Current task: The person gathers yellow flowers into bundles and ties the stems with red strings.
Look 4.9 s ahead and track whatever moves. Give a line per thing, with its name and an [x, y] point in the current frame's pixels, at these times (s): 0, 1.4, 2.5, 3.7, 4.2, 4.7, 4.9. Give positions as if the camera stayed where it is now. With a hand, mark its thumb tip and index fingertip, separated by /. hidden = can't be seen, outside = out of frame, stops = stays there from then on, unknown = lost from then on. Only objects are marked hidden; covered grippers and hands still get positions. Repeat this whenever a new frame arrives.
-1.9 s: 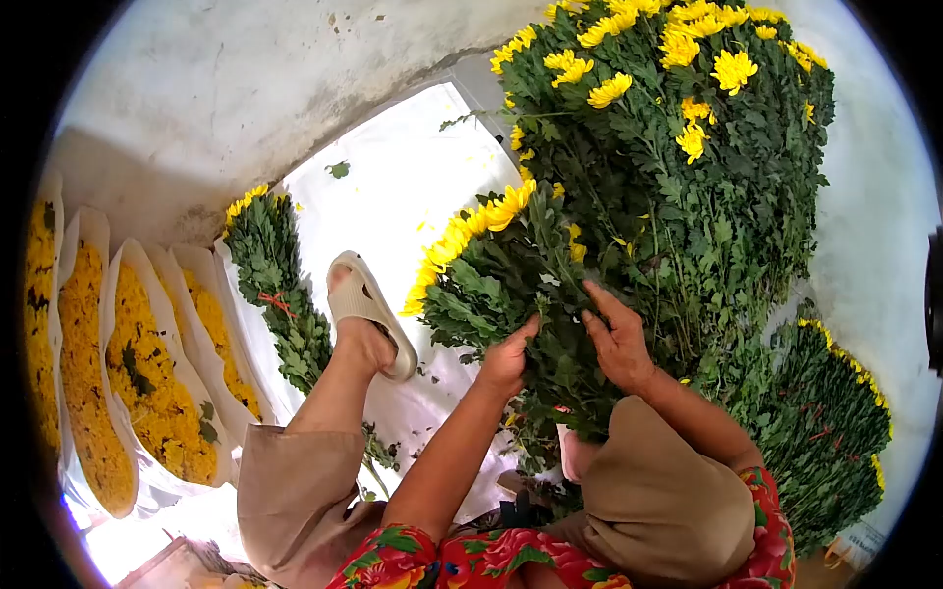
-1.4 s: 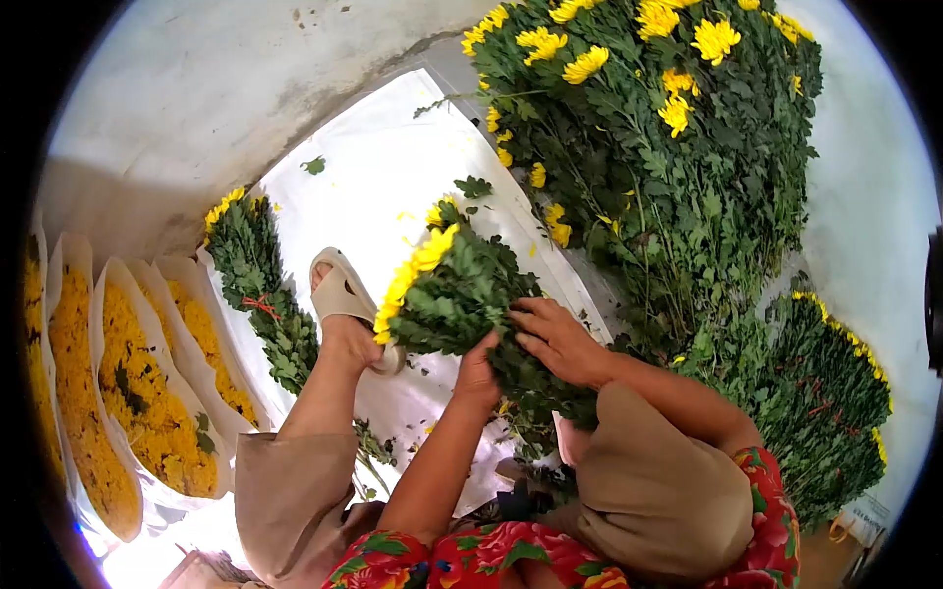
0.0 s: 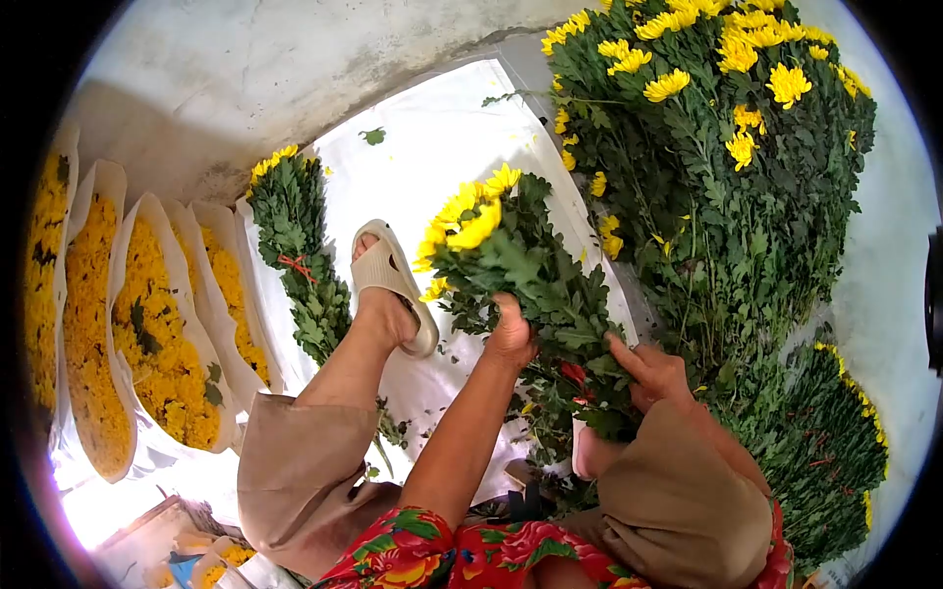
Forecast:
bunch of yellow chrysanthemums: [533, 287] [548, 302] [519, 329] [534, 296] [534, 280] [555, 299] [565, 305]
bundle of red strings: [575, 378] [674, 334] [752, 421] stops
yellow flower stem: hidden hidden [643, 284] [609, 215] [552, 267] hidden hidden
left hand: [489, 280]/[543, 269] [546, 325]/[567, 306] [499, 326]/[511, 299] [528, 306]/[541, 291] [536, 304]/[553, 284] [549, 292]/[567, 282] [547, 287]/[565, 274]
right hand: [642, 378]/[614, 336] [655, 247]/[654, 219] [618, 350]/[621, 320] [692, 291]/[693, 249] [631, 370]/[612, 334] [633, 394]/[615, 351] [789, 221]/[797, 215]

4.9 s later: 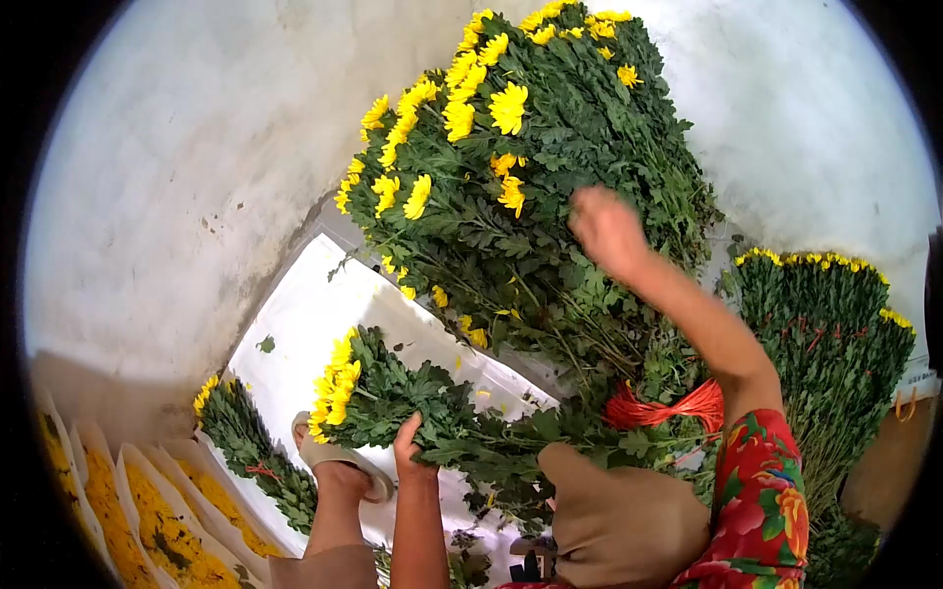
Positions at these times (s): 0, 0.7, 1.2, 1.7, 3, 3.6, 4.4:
bunch of yellow chrysanthemums: [439, 417] [435, 413] [406, 410] [439, 413] [426, 467] [439, 441] [432, 448]
yellow flower stem: [548, 253] [501, 332] [421, 387] hidden hidden hidden hidden
few leafy yellow flower stems: [560, 188] [560, 188] [560, 188] [560, 188] [544, 206] [518, 230] [454, 316]
left hand: [415, 412]/[428, 393] [423, 416]/[439, 404] [426, 431]/[433, 403] [407, 410]/[425, 392] [396, 460]/[408, 445] [406, 436]/[421, 420] [407, 442]/[420, 425]
right hand: [579, 221]/[584, 210] [526, 324]/[491, 302] [458, 421]/[419, 385] [544, 221]/[551, 175] [566, 274]/[583, 242] [581, 313]/[583, 274] [483, 340]/[476, 316]

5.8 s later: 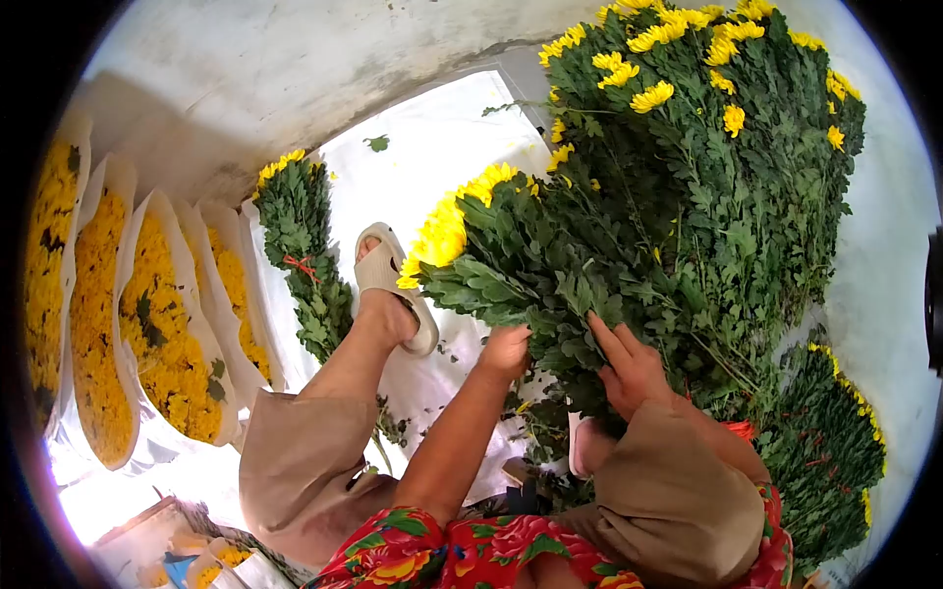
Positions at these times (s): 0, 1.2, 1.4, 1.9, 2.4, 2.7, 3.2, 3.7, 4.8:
bunch of yellow chrysanthemums: [533, 287] [524, 325] [517, 302] [534, 267] hidden hidden hidden hidden outside
leafy yellow flower stems: [619, 221] [611, 236] [568, 250] [578, 249] hidden hidden hidden hidden hidden
left hand: [539, 318]/[546, 295] [504, 314]/[524, 304] [513, 318]/[533, 309] [548, 325]/[557, 305] unknown
right hand: [612, 373]/[595, 316] [645, 304]/[649, 261] [617, 335]/[612, 280] [631, 364]/[609, 314] [700, 389]/[696, 360] [692, 424]/[705, 400] outside [441, 536]/[425, 501] outside

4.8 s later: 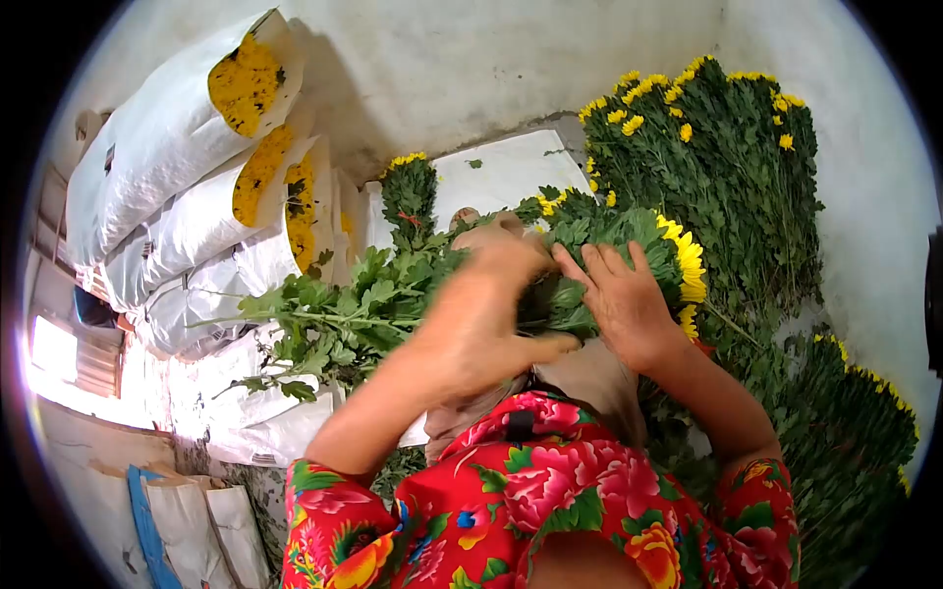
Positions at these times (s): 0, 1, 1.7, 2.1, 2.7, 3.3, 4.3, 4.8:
bunch of yellow chrysanthemums: [508, 283] [591, 280] [593, 274] [590, 270] [590, 280] [587, 283] [618, 205] [556, 260]
left hand: [556, 348]/[559, 260] [527, 317]/[545, 246] [535, 305]/[537, 244] [532, 306]/[537, 251] [529, 306]/[532, 250] [525, 312]/[530, 249] [529, 310]/[539, 281] [533, 306]/[529, 261]
right hand: [593, 293]/[564, 246] [743, 265]/[746, 253] [649, 403]/[649, 399] [637, 354]/[639, 346] [638, 347]/[640, 341] [647, 360]/[650, 366] [647, 295]/[651, 296] [599, 392]/[591, 376]

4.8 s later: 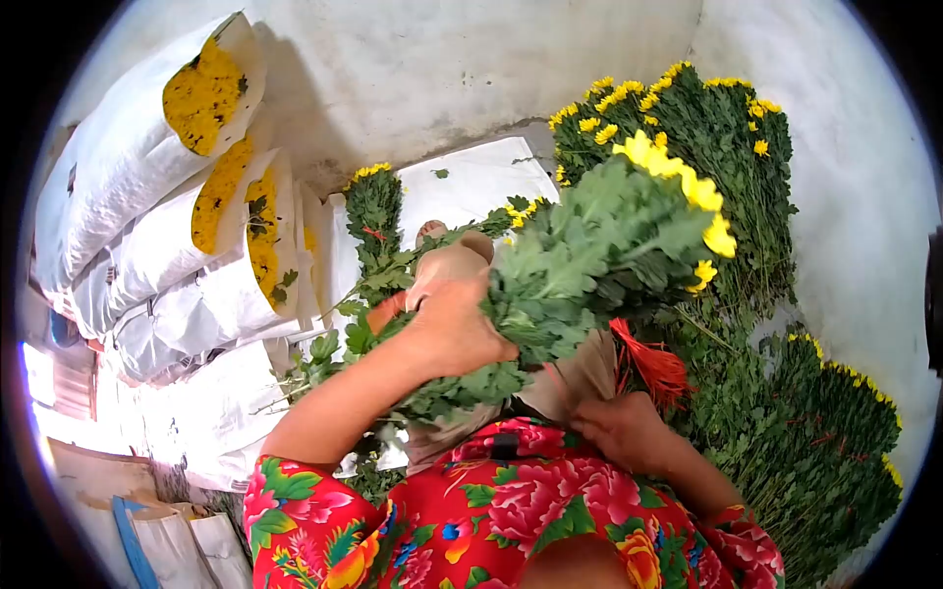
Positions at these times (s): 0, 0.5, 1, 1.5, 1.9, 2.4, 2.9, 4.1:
bunch of yellow chrysanthemums: [538, 294] [484, 333] [451, 362] [454, 371] [445, 381] [442, 379] [456, 377] [451, 376]
single red string: hidden [450, 339] hidden hidden hidden [477, 290] [491, 311] hidden
left hand: [515, 345]/[508, 294] [524, 369]/[506, 322] [481, 305]/[479, 289] [512, 304]/[515, 316] [523, 353]/[521, 339] [519, 339]/[515, 324] [521, 343]/[503, 334] [484, 313]/[481, 312]
right hand: [585, 426]/[576, 410] [528, 315]/[538, 325] [532, 316]/[537, 317] [524, 311]/[528, 310] [536, 330]/[539, 327] [528, 331]/[505, 304] [539, 364]/[535, 355] [538, 327]/[527, 322]

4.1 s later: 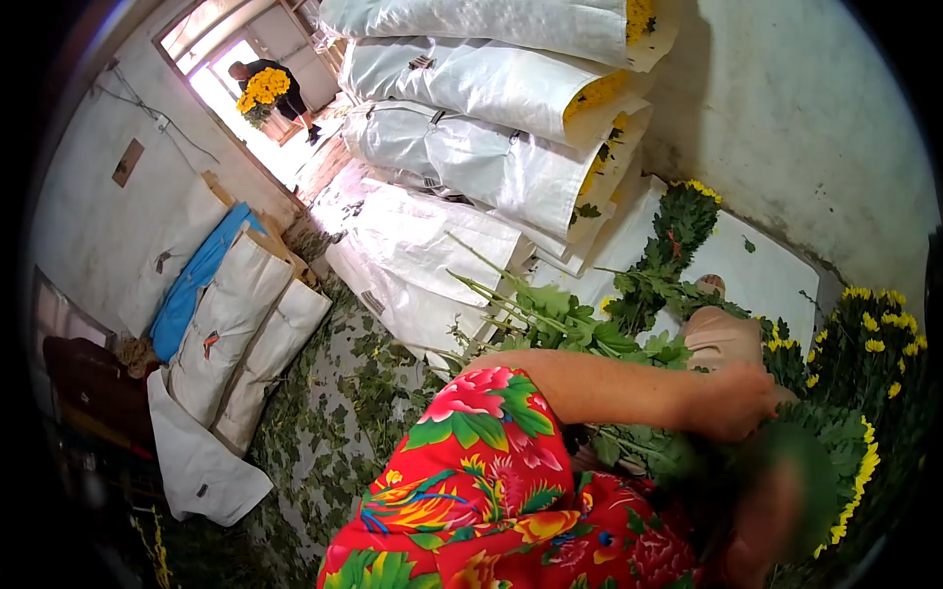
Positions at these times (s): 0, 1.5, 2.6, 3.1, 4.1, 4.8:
bunch of yellow chrysanthemums: [693, 434] [715, 450] [749, 431] [747, 420] [733, 251] [667, 207]
single red string: hidden hidden hidden [761, 439] [721, 242] [668, 186]
left hand: [758, 418]/[756, 415] [763, 462]/[762, 450] [758, 450]/[768, 437] [704, 484]/[722, 474] [695, 285]/[696, 246] [672, 216]/[659, 189]
right hand: [776, 463]/[772, 452] [788, 457]/[789, 449] [788, 440]/[790, 431] [788, 426]/[790, 418] [868, 437]/[882, 421] [842, 410]/[847, 410]

